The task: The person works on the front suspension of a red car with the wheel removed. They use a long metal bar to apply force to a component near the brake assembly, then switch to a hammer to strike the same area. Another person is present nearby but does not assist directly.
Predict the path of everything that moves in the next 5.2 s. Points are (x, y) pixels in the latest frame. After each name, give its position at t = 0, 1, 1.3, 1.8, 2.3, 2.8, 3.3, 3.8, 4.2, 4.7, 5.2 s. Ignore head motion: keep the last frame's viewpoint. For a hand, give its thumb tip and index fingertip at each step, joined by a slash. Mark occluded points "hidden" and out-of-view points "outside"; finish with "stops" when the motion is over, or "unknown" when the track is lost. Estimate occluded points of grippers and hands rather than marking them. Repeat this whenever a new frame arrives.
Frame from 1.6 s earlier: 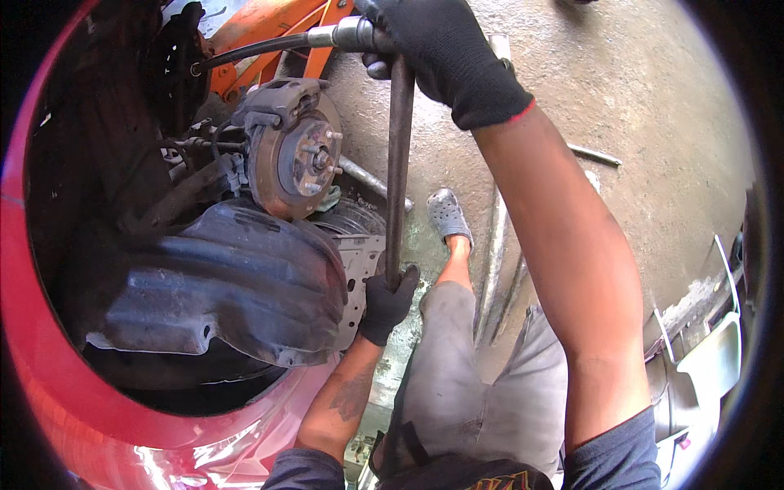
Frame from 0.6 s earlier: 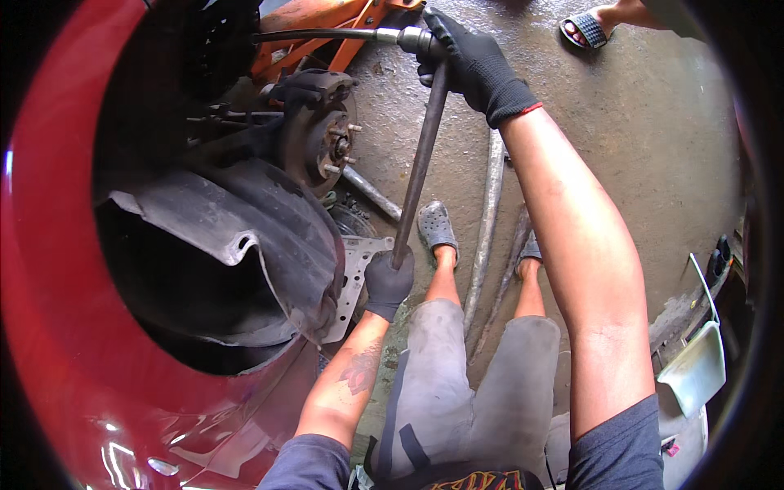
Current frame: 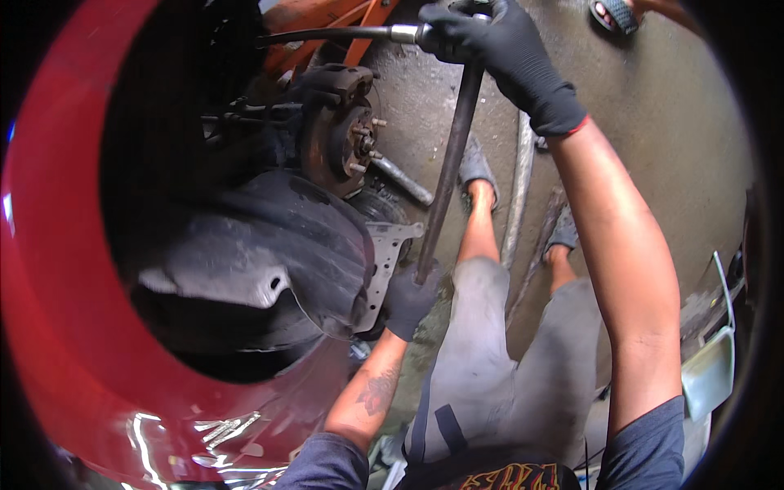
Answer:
steel breaker bar with socket extension: (454, 147) (418, 197) (400, 206) (333, 87) (408, 179) (438, 171) (434, 183) (420, 195) (423, 194) (391, 187) (354, 195)
left hand: (434, 263)/(428, 275) (360, 415)/(353, 438) (335, 443)/(326, 467) unknown
right hand: (431, 7)/outside (452, 44)/(437, 38) (435, 61)/(429, 63) outside/(409, 19) (433, 29)/(441, 38) (434, 19)/(446, 40) (430, 30)/(439, 48) (421, 35)/(430, 49) (423, 36)/(433, 53) (550, 119)/(537, 121) (595, 203)/(596, 212)

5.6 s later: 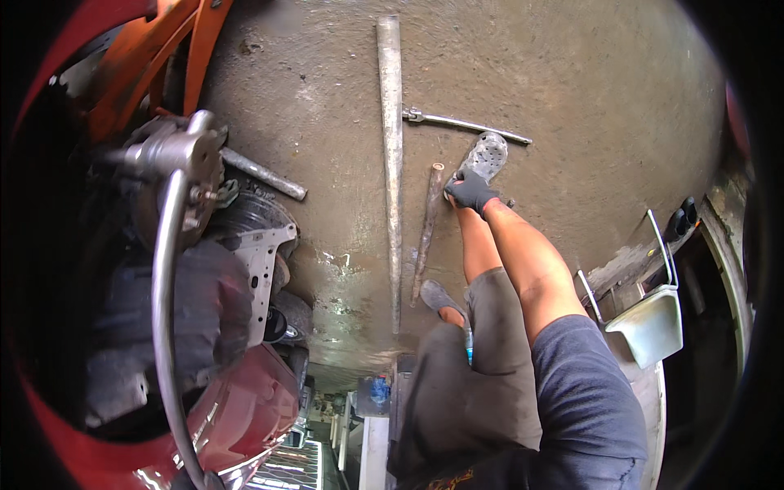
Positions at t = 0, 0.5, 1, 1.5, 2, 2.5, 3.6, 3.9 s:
steel breaker bar with socket extension: (163, 282) (202, 282) (162, 335) (160, 323) (155, 319) (155, 317) (162, 325) (153, 344)
left hand: (201, 468)/(192, 468) (220, 468)/(199, 459) (205, 440)/(194, 423) (198, 408)/(181, 391) (198, 403)/(176, 385) (198, 403)/(175, 383) (198, 407)/(177, 388) (186, 441)/(174, 415)
right hand: (446, 186)/(455, 180) (406, 166)/(417, 155) (525, 193)/(524, 197) (609, 251)/(596, 244) (617, 286)/(604, 287) (605, 258)/(593, 250) (552, 271)/(549, 262) (610, 318)/(605, 316)

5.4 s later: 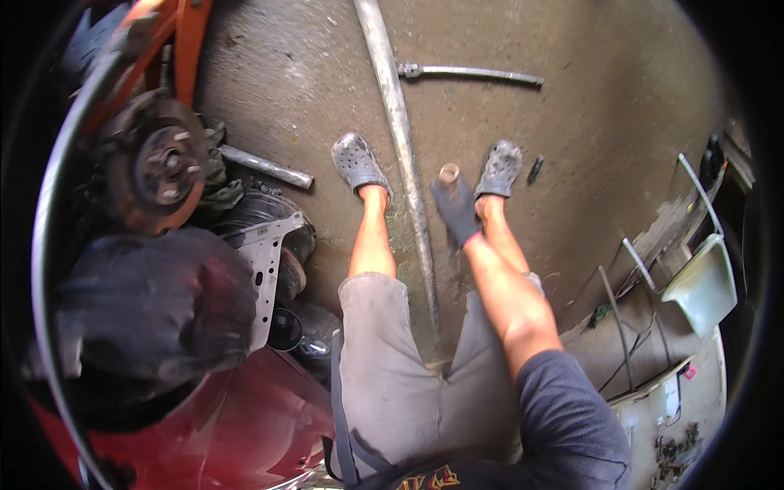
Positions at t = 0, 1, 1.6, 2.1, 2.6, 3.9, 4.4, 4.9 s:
long rusty metal pipe: (451, 214) hidden hidden outside hidden hidden hidden hidden

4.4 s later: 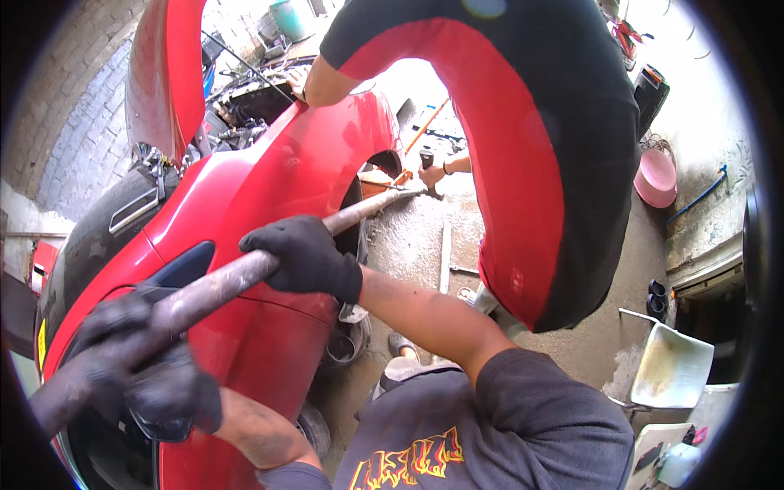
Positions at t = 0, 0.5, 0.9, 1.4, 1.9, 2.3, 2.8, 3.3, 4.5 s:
steel breaker bar with socket extension: (408, 192) (403, 204) (396, 198) (368, 229) (328, 314) (356, 340) (362, 351) (358, 353) (337, 364)
long rusty metal pipe: (251, 269) (240, 257) (246, 269) (217, 312) (204, 414) (242, 419) (261, 408) (263, 422) (257, 431)
right hand: (260, 271)/(248, 250) (261, 260)/(250, 239) (275, 262)/(262, 245) (251, 296)/(233, 268) (144, 368)/(138, 351) (166, 376)/(167, 372) (170, 382)/(169, 379) (173, 394)/(179, 393) (183, 406)/(189, 404)

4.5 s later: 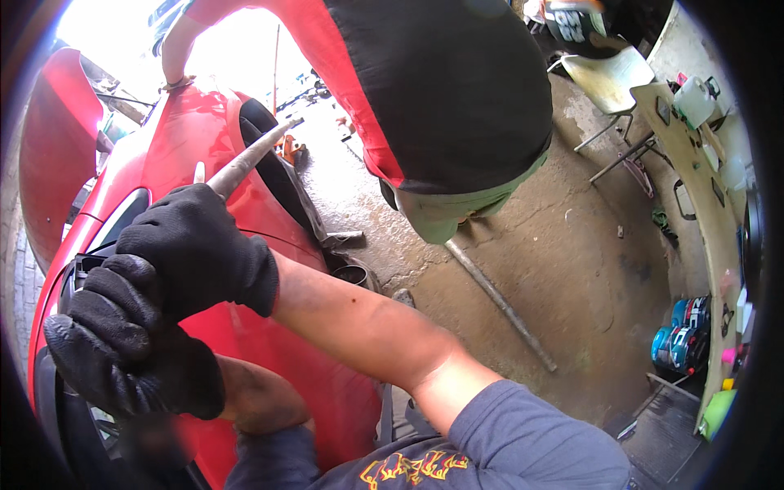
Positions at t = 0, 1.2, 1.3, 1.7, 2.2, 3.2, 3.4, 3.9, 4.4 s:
steel breaker bar with socket extension: (293, 122) (334, 139) (323, 137) (335, 144) (339, 149) (332, 152) (350, 141) (348, 148) (344, 149)
long rusty metal pipe: (233, 174) (267, 187) (260, 196) (263, 185) (282, 215) (293, 237) (298, 217) (291, 214) (276, 205)
left hand: (80, 336)/(126, 347) (147, 312)/(128, 313) (161, 313)/(132, 301) (137, 310)/(124, 300) (206, 401)/(229, 387) (263, 378)/(240, 376) (232, 358)/(223, 373) (216, 374)/(236, 380) (186, 324)/(152, 333)
right hand: (138, 293)/(141, 270) (162, 296)/(172, 277) (171, 316)/(178, 297) (165, 285)/(171, 276) (203, 333)/(210, 322) (242, 361)/(251, 352) (228, 339)/(235, 327) (216, 332)/(222, 320) (192, 312)/(203, 301)

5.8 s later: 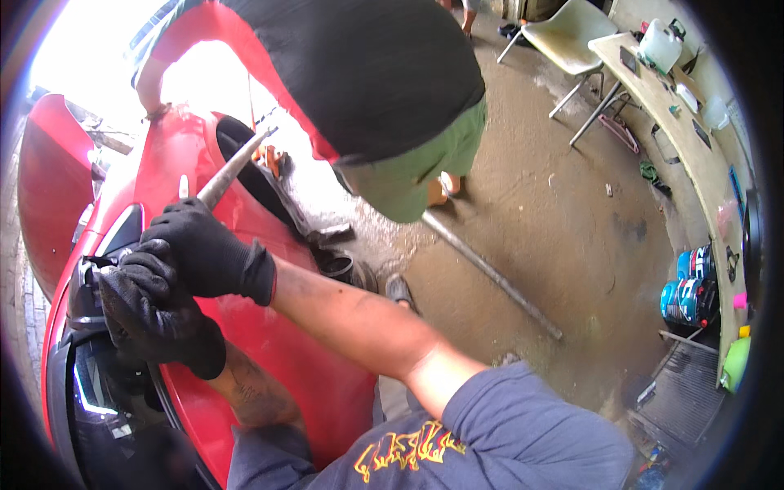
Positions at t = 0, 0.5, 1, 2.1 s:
steel breaker bar with socket extension: (268, 131) (261, 134) (268, 131) (298, 161)
long rusty metal pipe: (220, 181) (227, 198) (233, 196) (251, 224)
left hand: (145, 276)/(129, 283) (168, 293)/(179, 310) (181, 305)/(206, 324) (199, 367)/(210, 356)
right hand: (154, 279)/(161, 271) (190, 301)/(195, 291) (194, 301)/(197, 291) (197, 328)/(198, 318)

